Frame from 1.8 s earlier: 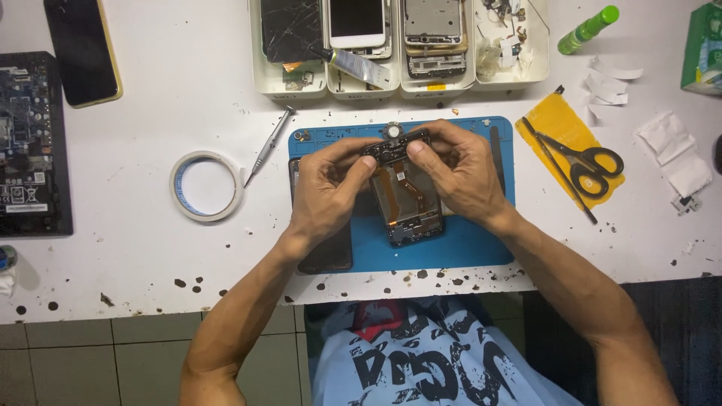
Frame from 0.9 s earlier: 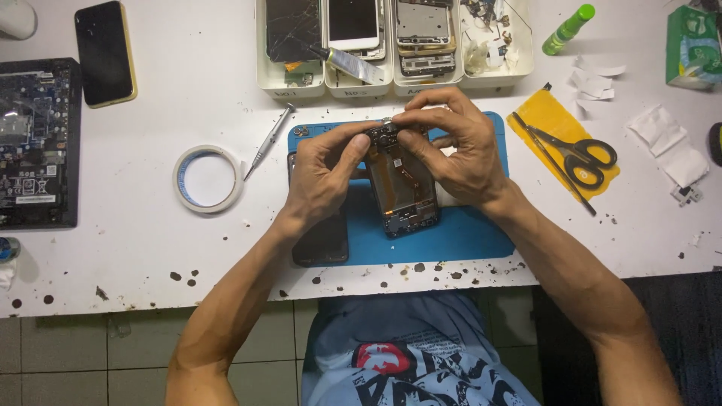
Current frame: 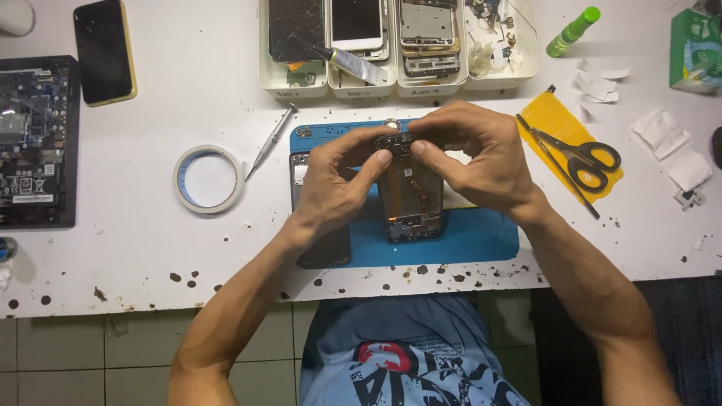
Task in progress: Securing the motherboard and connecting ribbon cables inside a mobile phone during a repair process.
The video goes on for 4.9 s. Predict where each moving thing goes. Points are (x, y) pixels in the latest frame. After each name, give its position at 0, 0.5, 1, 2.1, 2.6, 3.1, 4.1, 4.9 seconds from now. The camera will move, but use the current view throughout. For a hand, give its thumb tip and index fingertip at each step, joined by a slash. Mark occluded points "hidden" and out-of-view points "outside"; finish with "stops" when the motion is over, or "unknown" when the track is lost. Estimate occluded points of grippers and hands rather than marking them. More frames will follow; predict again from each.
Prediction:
open phone chassis with orange ribbon cables: (410, 188) (411, 191) (410, 190) (408, 214) stops
left hand: (385, 152)/(397, 127) (381, 148)/(399, 130) (387, 141)/(400, 133) (360, 169)/(385, 171) (351, 173)/(384, 179) (355, 174)/(381, 181) (369, 178)/(378, 173) (374, 182)/(374, 172)
right hand: (417, 145)/(411, 125) (419, 145)/(412, 128) (419, 137)/(410, 126) (425, 162)/(419, 157) (394, 210)/(393, 186) (389, 214)/(392, 186) (389, 234)/(393, 180) (394, 256)/(394, 190)

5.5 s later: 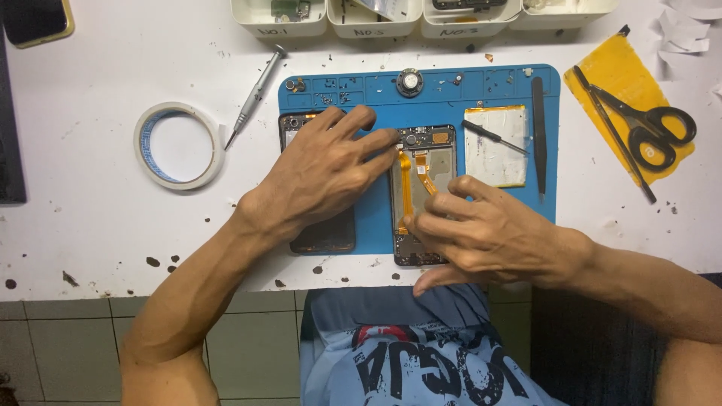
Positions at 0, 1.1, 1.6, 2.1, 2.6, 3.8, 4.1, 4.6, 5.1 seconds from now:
left hand: (386, 155)/(382, 150) outside/(144, 25) (176, 3)/outside (161, 22)/(191, 36) (173, 79)/(199, 67) (370, 173)/(398, 155) (377, 174)/(396, 156) stops
right hand: (412, 298)/(413, 226) outside (511, 131)/(516, 91) (507, 124)/(512, 113) (499, 140)/(507, 112) (435, 231)/(429, 159) (438, 241)/(428, 176) (442, 274)/(443, 211) (455, 283)/(452, 229)

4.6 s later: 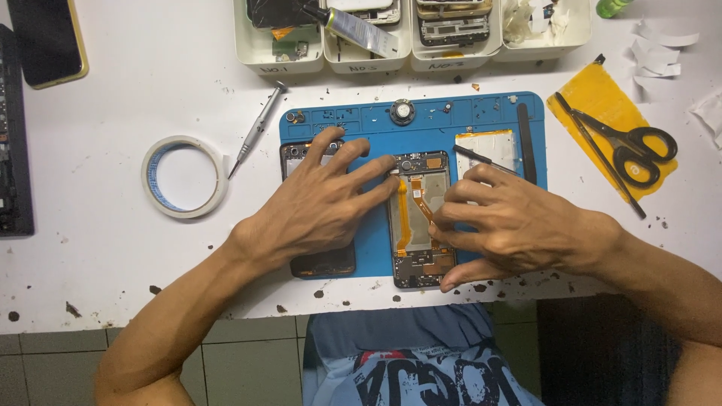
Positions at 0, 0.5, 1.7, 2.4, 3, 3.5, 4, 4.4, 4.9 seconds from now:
open phone chassis with orange ribbon cables: (423, 219) (422, 218) (420, 227) (416, 226) (412, 240) (395, 188) (407, 188) (407, 196) (408, 198)
left hand: (374, 202)/(394, 180) (375, 198)/(394, 178) (410, 230)/(454, 211) (413, 234)/(461, 208) (380, 223)/(401, 218) (418, 219)/(396, 164) (384, 213)/(367, 134) (374, 223)/(362, 146) (377, 213)/(376, 157)
right hand: (441, 293)/(438, 231) (454, 301)/(448, 248) (517, 126)/(518, 101) (520, 123)/(526, 85) (517, 117)/(520, 91) (478, 193)/(460, 113) (447, 212)/(440, 127) (446, 216)/(434, 138) (442, 200)/(442, 156)

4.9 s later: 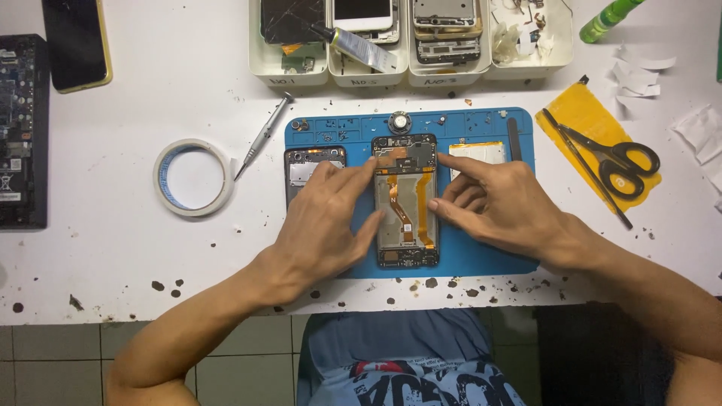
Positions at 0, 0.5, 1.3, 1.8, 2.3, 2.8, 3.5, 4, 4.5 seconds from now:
left hand: (375, 211)/(376, 158) (379, 207)/(384, 176) (152, 42)/(166, 68) (103, 41)/(133, 59) (134, 55)/(128, 48) (160, 59)/(157, 53) stops
right hand: (438, 201)/(438, 160) (433, 198)/(436, 171) (541, 72)/(555, 79) (560, 57)/(565, 56) (561, 55)/(561, 52) (498, 122)/(505, 105) (475, 183)/(462, 163) (459, 173)/(454, 148) (423, 201)/(417, 166)

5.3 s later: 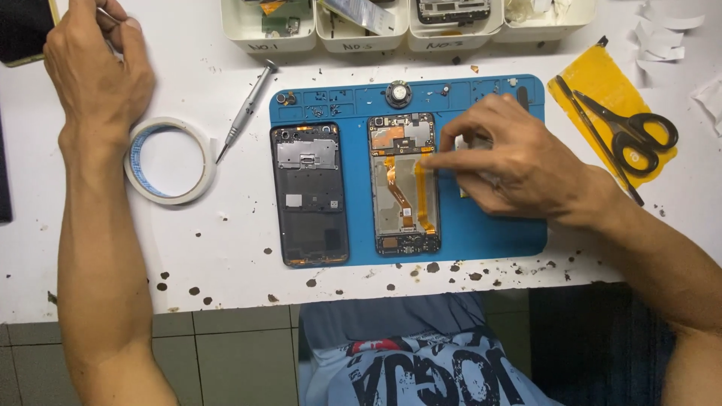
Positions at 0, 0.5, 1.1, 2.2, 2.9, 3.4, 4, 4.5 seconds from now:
right hand: (453, 173)/(427, 164) (455, 226)/(427, 202) (432, 264)/(425, 230) (433, 255)/(434, 241) (440, 249)/(433, 241) (432, 257)/(432, 239) (429, 262)/(425, 241) (433, 261)/(433, 242)

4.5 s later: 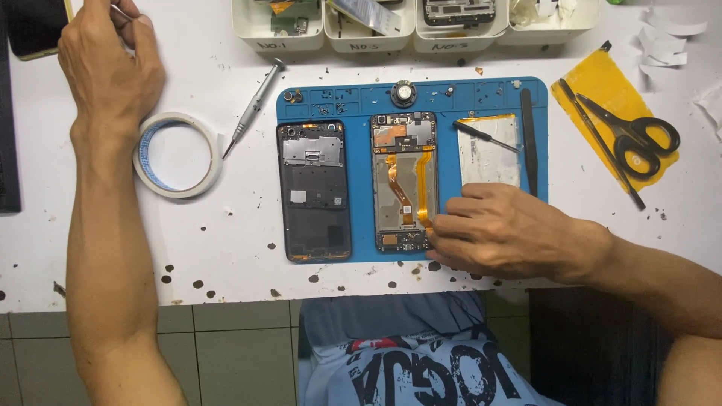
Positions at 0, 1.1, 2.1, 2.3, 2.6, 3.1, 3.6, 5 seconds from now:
left hand: (132, 24)/(131, 16) (392, 284)/(401, 249) (399, 249)/(399, 241) (399, 249)/(404, 239) (398, 249)/(405, 238) (397, 246)/(398, 239) stops
right hand: (436, 259)/(437, 241) (454, 269)/(434, 243) (434, 253)/(439, 243) (434, 250)/(436, 243) (434, 255)/(438, 241) (432, 258)/(434, 242) (430, 257)/(433, 235) (411, 270)/(420, 200)

